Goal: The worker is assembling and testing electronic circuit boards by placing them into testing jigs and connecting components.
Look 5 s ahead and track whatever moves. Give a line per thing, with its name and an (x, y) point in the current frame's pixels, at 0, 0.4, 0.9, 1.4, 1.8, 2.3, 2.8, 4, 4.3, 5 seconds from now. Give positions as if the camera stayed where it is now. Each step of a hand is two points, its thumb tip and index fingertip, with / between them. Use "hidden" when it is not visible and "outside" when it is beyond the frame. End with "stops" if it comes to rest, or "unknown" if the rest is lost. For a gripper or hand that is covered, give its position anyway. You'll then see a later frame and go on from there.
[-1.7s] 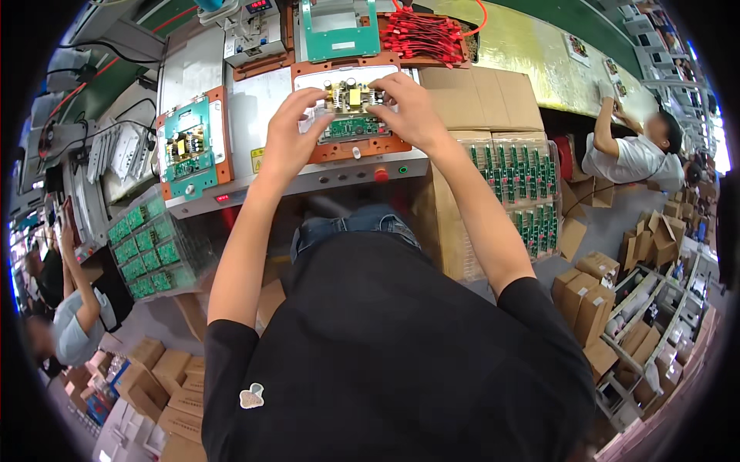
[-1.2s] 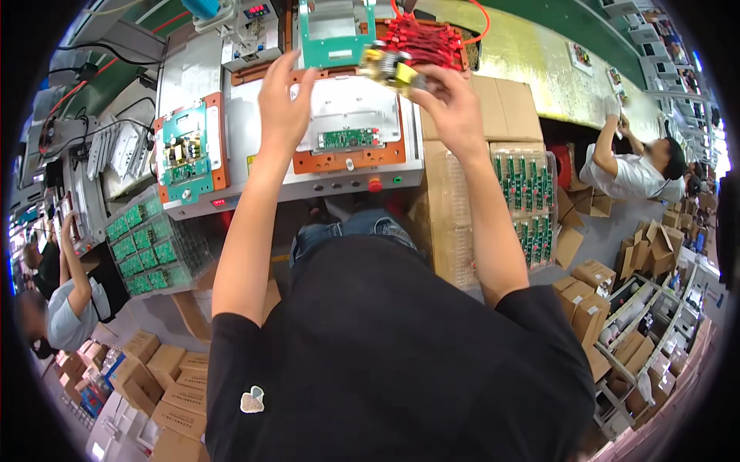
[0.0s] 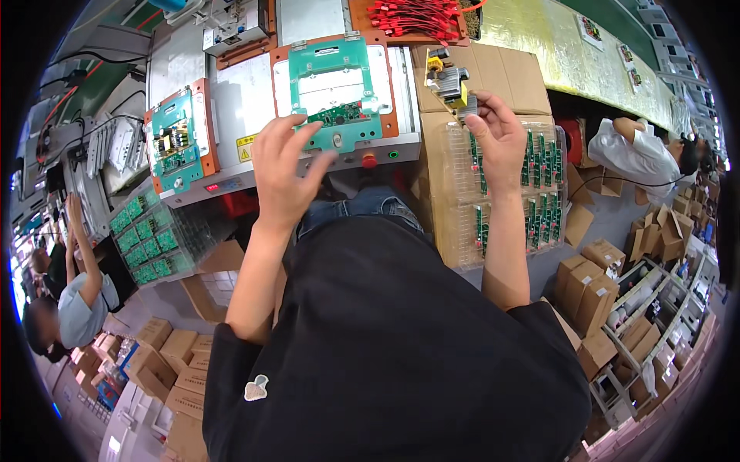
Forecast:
yellow power supply board: (449, 83) (338, 186) (295, 205) (303, 202) (298, 212) (304, 205) (311, 199) (345, 87) (329, 8) (329, 8)
teal hinged jig lid: (333, 92) (333, 92) (333, 92) (334, 102) (332, 99) (340, 94) (342, 90) (332, 16) stops
left hand: (326, 153)/(316, 124) (315, 180)/(304, 140) (307, 203)/(319, 190) (314, 193)/(325, 199) (316, 192)/(306, 208) (310, 156)/(309, 174) (300, 136)/(309, 145) (334, 99)/(326, 78) (291, 136)/(279, 112) (327, 143)/(319, 131)
right hand: (466, 118)/(472, 93) (373, 205)/(371, 171) (373, 139)/(365, 124) (371, 149)/(367, 140) (373, 199)/(364, 178) (360, 153)/(363, 145) (351, 140)/(353, 126) (366, 94)/(362, 72) (407, 90)/(410, 65) (459, 125)/(457, 114)

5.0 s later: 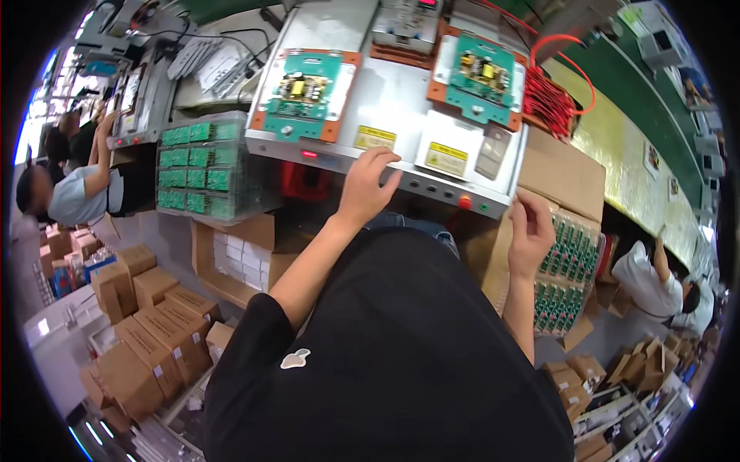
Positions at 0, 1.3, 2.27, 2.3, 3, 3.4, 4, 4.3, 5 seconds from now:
white housing with yellow and green boards: (302, 89) (302, 89) (403, 169) (407, 166) (409, 136) (433, 125) (430, 145) (444, 150) (594, 204)
teal hinged jig lid: (301, 95) (349, 15) (341, 19) stops
red connector wire: hidden hidden hidden hidden (543, 102) (503, 151) (502, 153) (495, 169) hidden
left hand: (395, 176)/(394, 161) (266, 141)/(273, 134) (346, 189)/(340, 153) (353, 189)/(344, 153) (364, 163)/(348, 120) (387, 164)/(353, 106) (395, 181)/(379, 140) (409, 166)/(400, 126) (476, 211)/(480, 192)
right hand: (516, 205)/(518, 195) (355, 82)/(352, 80) (512, 92)/(516, 87) (517, 92)/(521, 88) (545, 105)/(537, 96) (492, 155)/(492, 143) (468, 158)/(462, 140) (467, 177)/(459, 162) (598, 226)/(595, 218)

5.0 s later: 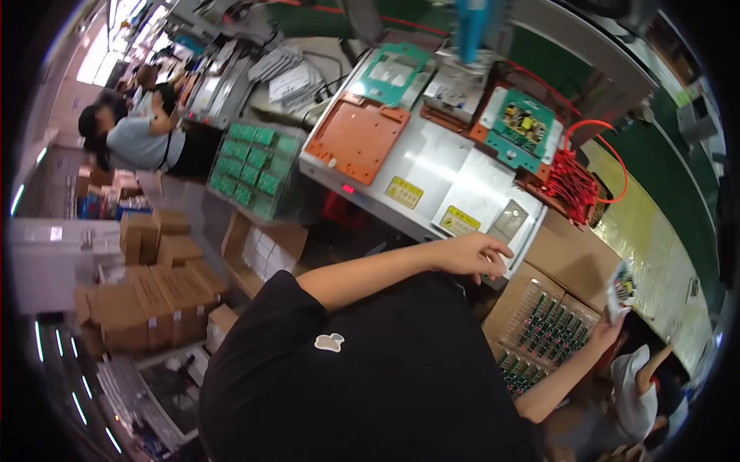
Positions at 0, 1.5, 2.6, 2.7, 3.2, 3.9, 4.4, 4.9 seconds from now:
white plastic housing: hidden (379, 150) (403, 152) (406, 155) (414, 155) stops
narrow green circuit board: hidden hidden (577, 319) (567, 288) (457, 170) (424, 170) (395, 180) (395, 180)
left hand: (499, 273)/(509, 257) (349, 174)/(368, 169) (388, 161)/(400, 144) (394, 163)/(405, 143) (410, 136)/(420, 111) (408, 165)/(415, 157) (383, 179)/(385, 166) (337, 159)/(334, 153)
right hand: (621, 312)/(621, 304) (524, 384)/(531, 382) (574, 340)/(578, 334) (568, 313)/(572, 306) (485, 189)/(484, 178) (445, 186)/(449, 177) (438, 194)/(439, 178) (490, 230)/(487, 221)

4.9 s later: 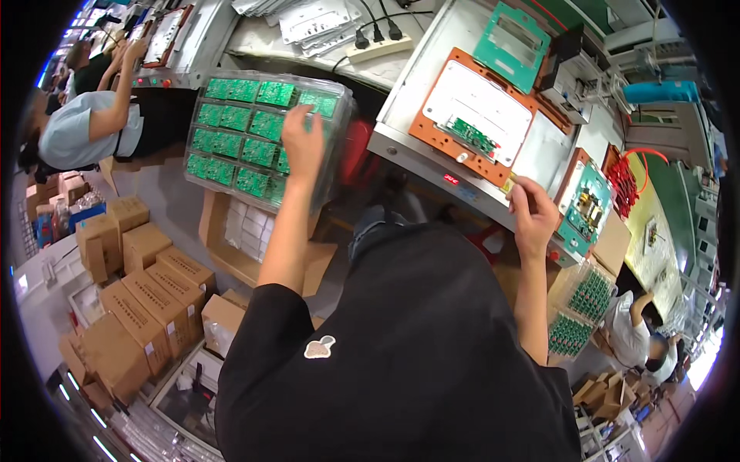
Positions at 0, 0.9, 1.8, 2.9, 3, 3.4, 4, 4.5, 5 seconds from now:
teal hinged jig lid: (511, 46) (449, 72) (430, 134) (434, 135) (434, 136) stops
yellow power supply board: hidden hidden hidden hidden hidden hidden hidden (273, 167) (341, 156)
left hand: (316, 115)/(312, 108) (389, 169)/(385, 155) (396, 185)/(394, 167) (398, 182)/(396, 156) (398, 181)/(395, 156) (384, 180)/(384, 166) (367, 142)/(368, 130) (281, 170)/(265, 165) (299, 132)/(335, 142)
right hand: (515, 189)/(512, 181) (520, 80)/(518, 60) (437, 183)/(430, 168) (439, 183)/(430, 168) (438, 185)/(429, 168) (431, 187)/(425, 170) (463, 192)/(452, 173) (463, 197)/(451, 188) (396, 175)/(385, 154)

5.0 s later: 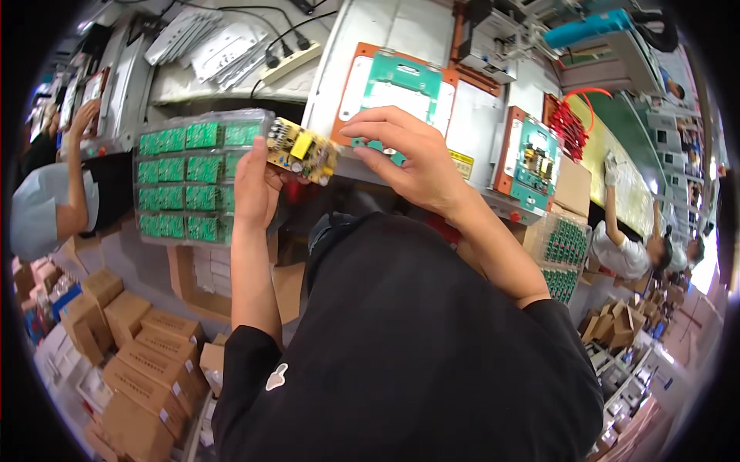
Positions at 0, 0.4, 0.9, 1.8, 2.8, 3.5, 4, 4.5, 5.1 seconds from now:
yellow power supply board: (302, 151) (362, 158) (390, 108) (387, 106) (432, 42) stops
left hand: (253, 137)/(292, 139) (357, 100)/(355, 133) (369, 118)/(373, 100) (306, 158)/(301, 133) (297, 173)/(295, 135) (284, 127)/(285, 114) (455, 170)/(461, 158) (446, 175)/(444, 169) (441, 201)/(452, 195)
right hand: (365, 154)/(348, 134) (392, 174)/(373, 150) (397, 131)/(396, 107) (381, 122)/(384, 95) (459, 184)/(465, 169) (525, 224)/(529, 215) (555, 234)/(553, 226) (529, 209)/(527, 202) (524, 203)/(524, 196)

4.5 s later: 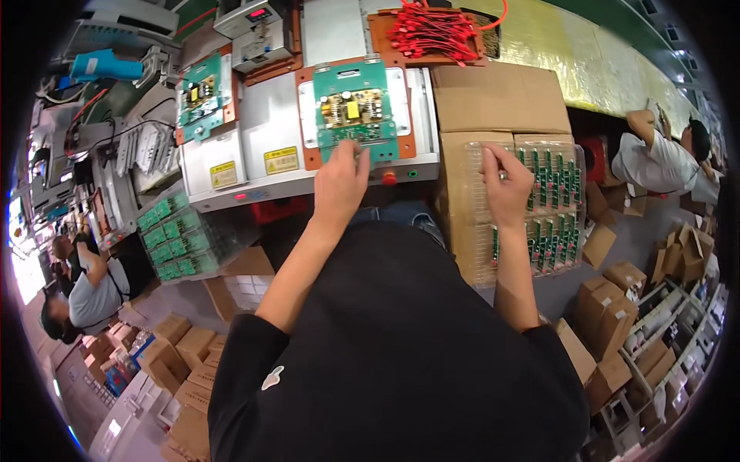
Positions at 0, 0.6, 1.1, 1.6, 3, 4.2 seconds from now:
yellow power supply board: (351, 109) (351, 109) (351, 109) (321, 131) (297, 128) (332, 163)
white housing with green board: (351, 106) (351, 106) (365, 104) (323, 121) (302, 119) (311, 150)
red connector wire: hidden hidden hidden hidden (396, 91) (357, 120)
left hand: (366, 151)/(357, 146) (359, 181)/(361, 172) (302, 36)/(301, 27) (330, 191)/(326, 153) (306, 149)/(282, 119) (346, 179)/(327, 151)
right hand: (487, 151)/(486, 143) (468, 147)/(465, 137) (371, 69)/(370, 67) (369, 83)/(367, 79) (401, 93)/(395, 88) (363, 119)/(367, 118)

